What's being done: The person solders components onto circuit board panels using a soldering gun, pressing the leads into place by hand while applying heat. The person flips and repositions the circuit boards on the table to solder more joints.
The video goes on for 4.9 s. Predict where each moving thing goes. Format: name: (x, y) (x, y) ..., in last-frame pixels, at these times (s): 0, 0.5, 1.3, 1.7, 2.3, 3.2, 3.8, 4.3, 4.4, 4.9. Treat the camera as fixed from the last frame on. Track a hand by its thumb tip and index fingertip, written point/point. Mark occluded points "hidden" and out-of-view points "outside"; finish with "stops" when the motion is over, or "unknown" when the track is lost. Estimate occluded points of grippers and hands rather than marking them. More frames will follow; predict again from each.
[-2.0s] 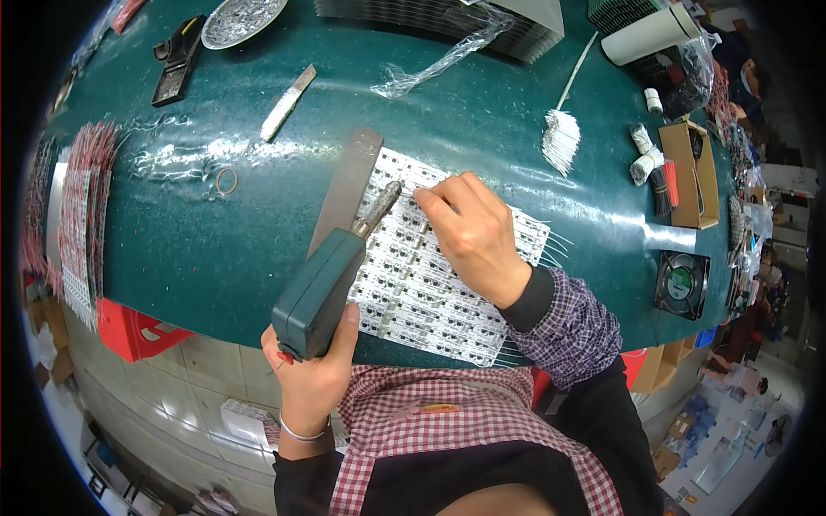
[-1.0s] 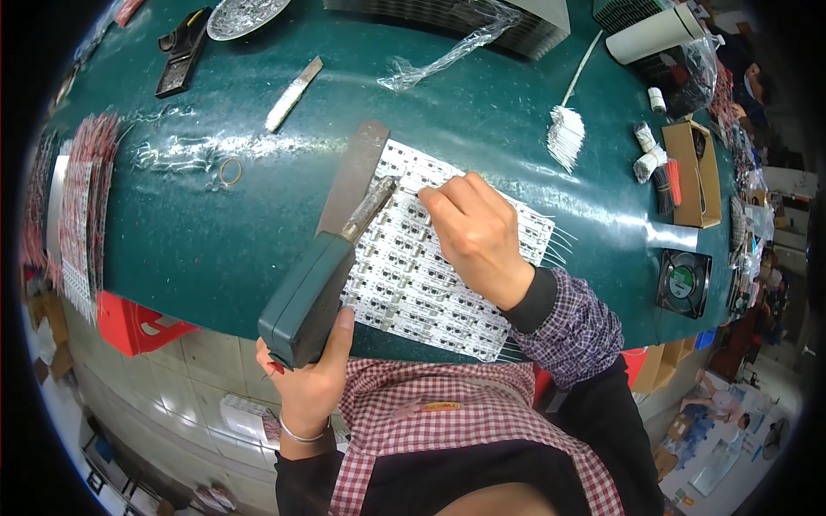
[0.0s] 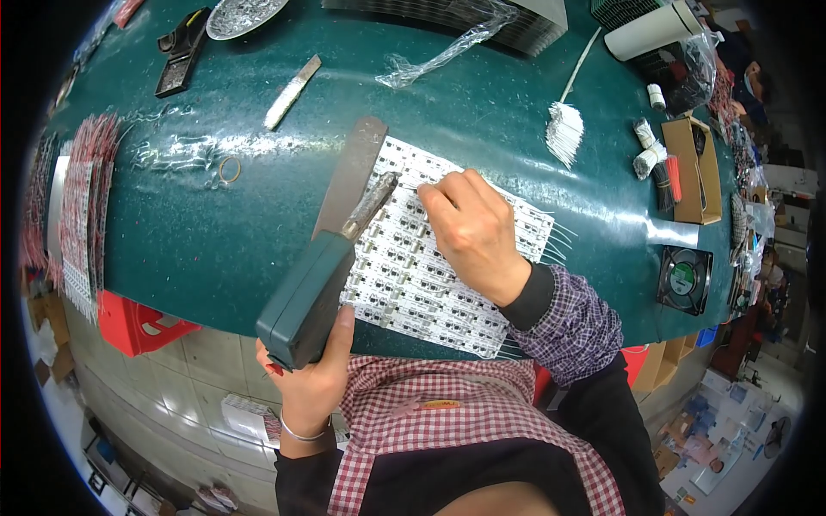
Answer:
dark green soldering gun: (311, 288) (305, 289) (321, 288) (307, 296) (310, 297) (311, 299) (301, 304) (315, 304) (318, 301) (306, 306)
left hand: (337, 310)/(326, 306) (334, 315)/(315, 289) (352, 316)/(340, 309) (336, 318)/(322, 307) (337, 323)/(322, 302) (347, 329)/(333, 323) (332, 328)/(313, 308) (353, 339)/(342, 325) (352, 338)/(341, 322) (343, 333)/(327, 330)
right hand: (439, 208)/(427, 195) (456, 230)/(446, 213) (438, 216)/(427, 200) (438, 216)/(428, 201) (435, 222)/(424, 206) (434, 214)/(419, 203) (446, 233)/(433, 215) (427, 216)/(416, 210) stops

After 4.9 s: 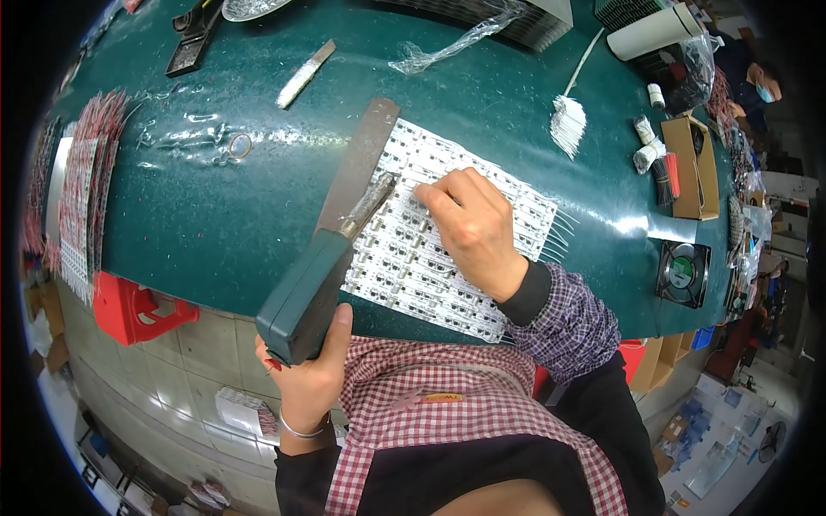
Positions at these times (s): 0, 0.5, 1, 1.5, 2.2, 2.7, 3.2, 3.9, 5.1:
dark green soldering gun: (310, 285) (302, 289) (318, 291) (312, 294) (134, 160) (212, 53) (231, 191) (255, 249) (303, 301)
small bunch of short white wires: hidden hidden hidden hidden hidden (557, 140) (557, 134) (557, 142) (408, 207)
left hand: (347, 313)/(331, 311) (332, 313)/(316, 292) (355, 322)/(339, 316) (347, 322)/(331, 316) (209, 158)/(183, 134) (247, 67)/(238, 77) (271, 218)/(254, 198) (300, 269)/(274, 247) (327, 324)/(313, 303)
right hand: (436, 202)/(424, 192) (450, 210)/(440, 200) (429, 205)/(421, 199) (427, 204)/(421, 199) (551, 164)/(552, 156) (556, 160)/(563, 143) (560, 154)/(567, 138) (567, 151)/(564, 148) (437, 223)/(422, 206)

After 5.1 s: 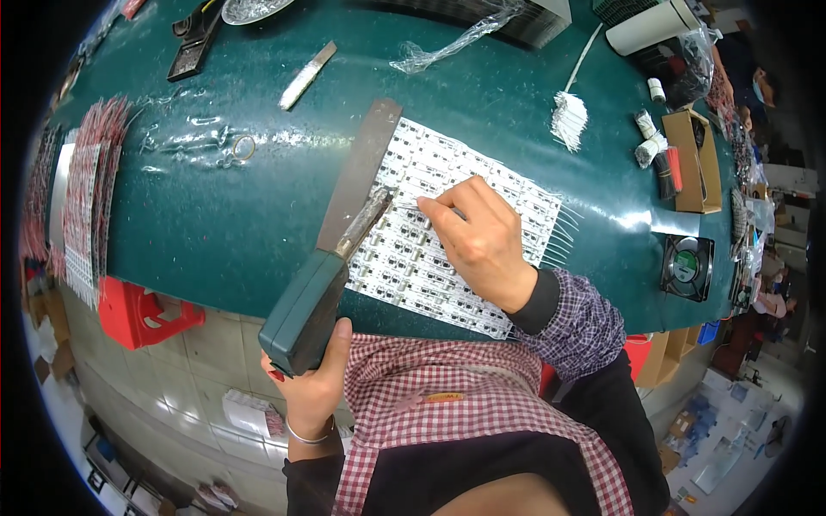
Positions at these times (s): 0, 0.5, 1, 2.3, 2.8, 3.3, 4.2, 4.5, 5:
dark green soldering gun: (310, 301) (316, 303) (319, 303) (321, 312) (308, 320) (310, 320) (311, 322) (308, 323) (320, 313)
left hand: (334, 323)/(319, 302) (348, 323)/(332, 314) (345, 326)/(334, 319) (352, 336)/(339, 332) (331, 338)/(319, 320) (333, 339)/(320, 316) (337, 340)/(328, 334) (335, 342)/(322, 321) (344, 333)/(331, 320)

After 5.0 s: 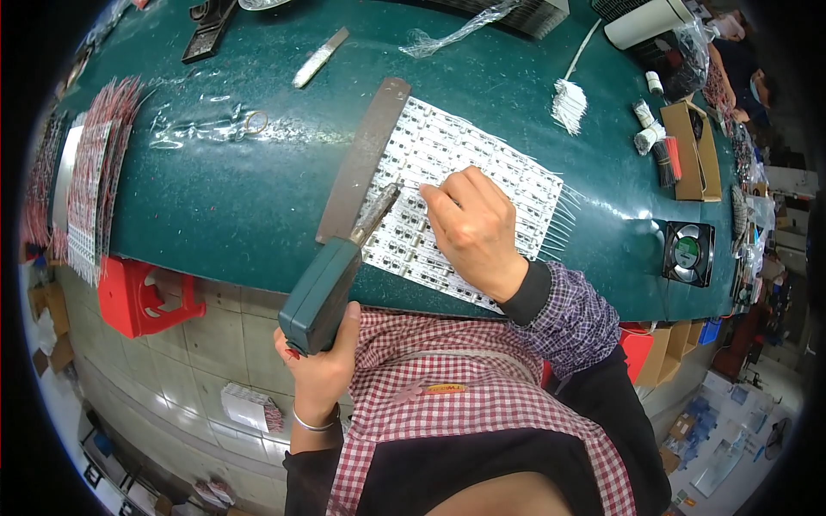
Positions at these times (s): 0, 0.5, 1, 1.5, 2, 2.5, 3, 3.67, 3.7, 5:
dark green soldering gun: (324, 286) (313, 295) (313, 299) (322, 296) (327, 295) (313, 304) (314, 307) (325, 301) (325, 301) (321, 311)
small bunch of short white wires: (413, 188) (413, 187) (407, 199) (407, 196) (407, 196) (406, 196) (401, 202) (401, 203) (401, 203) (399, 210)
left hand: (347, 308)/(334, 294) (337, 313)/(323, 294) (335, 318)/(320, 295) (345, 318)/(333, 298) (349, 316)/(339, 309) (337, 321)/(325, 304) (337, 325)/(323, 302) (351, 324)/(339, 316) (352, 324)/(341, 319) (348, 330)/(337, 321)
right hand: (440, 208)/(430, 193) (440, 208)/(430, 193) (434, 218)/(422, 204) (432, 213)/(422, 200) (432, 216)/(423, 200) (430, 207)/(420, 200) (431, 218)/(415, 207) (427, 217)/(416, 208) (427, 217)/(416, 208) (429, 221)/(411, 211)

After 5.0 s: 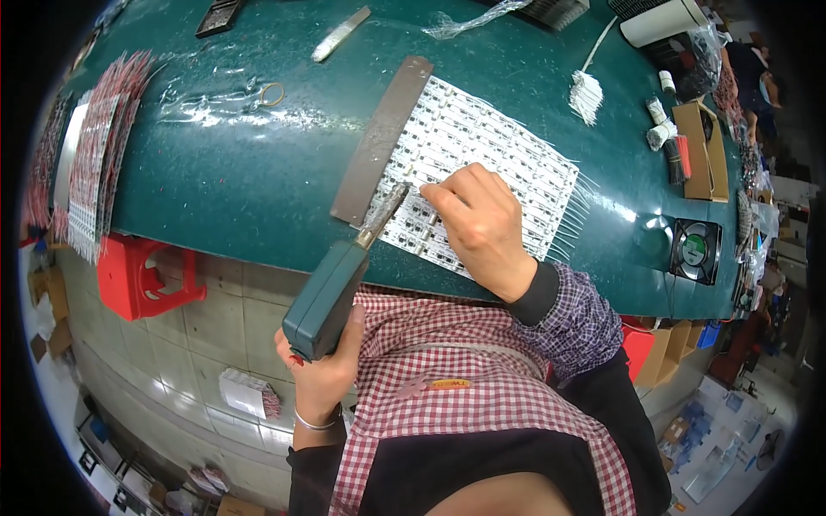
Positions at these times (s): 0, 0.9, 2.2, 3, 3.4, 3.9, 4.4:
dark green soldering gun: (330, 290) (315, 299) (317, 307) (328, 304) (316, 310) (320, 310) (328, 307)
small bunch of short white wires: (416, 188) (430, 199) (426, 199) (411, 202) stops
left hand: (358, 311)/(347, 302) (338, 317)/(325, 295) (340, 325)/(327, 303) (354, 325)/(340, 319) (348, 327)/(335, 317) (342, 327)/(329, 308) (355, 326)/(345, 322)
right hand: (446, 201)/(428, 190) (458, 211)/(446, 203) (449, 211)/(438, 204) (433, 210)/(425, 206) (435, 211)/(425, 203) (439, 222)/(428, 217) (435, 217)/(427, 213)

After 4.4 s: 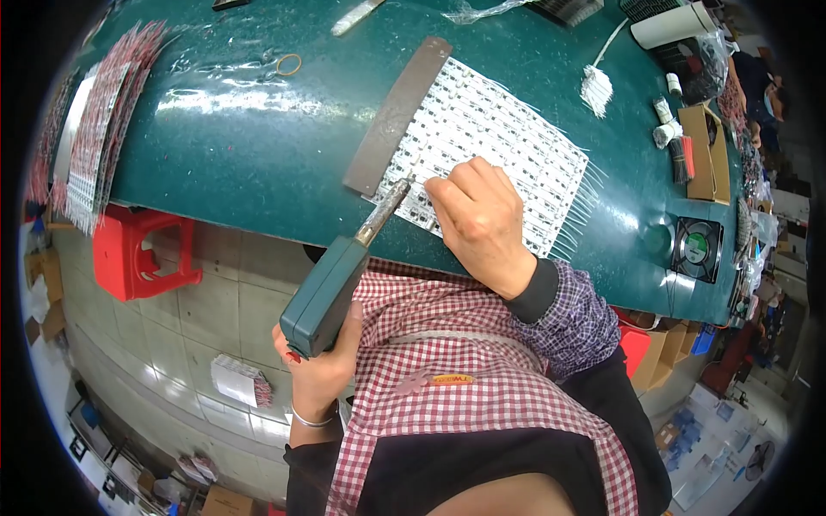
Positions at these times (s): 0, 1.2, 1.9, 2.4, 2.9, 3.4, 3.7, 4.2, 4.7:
dark green soldering gun: (329, 286) (322, 293) (308, 301) (299, 282) (297, 278) (300, 285) (296, 293) (318, 295) (327, 291)
left hand: (356, 308)/(346, 303) (353, 314)/(337, 302) (344, 318)/(325, 300) (333, 301)/(312, 274) (332, 294)/(316, 269) (334, 300)/(311, 275) (335, 312)/(309, 283) (343, 316)/(328, 294) (351, 312)/(339, 301)
right hand: (444, 199)/(437, 193) (436, 200)/(430, 193) (436, 197)/(430, 192) (547, 144)/(549, 138) (581, 107)/(588, 107) (592, 114)/(595, 113) (458, 196)/(461, 189) (435, 208)/(431, 202) (436, 207)/(430, 202)

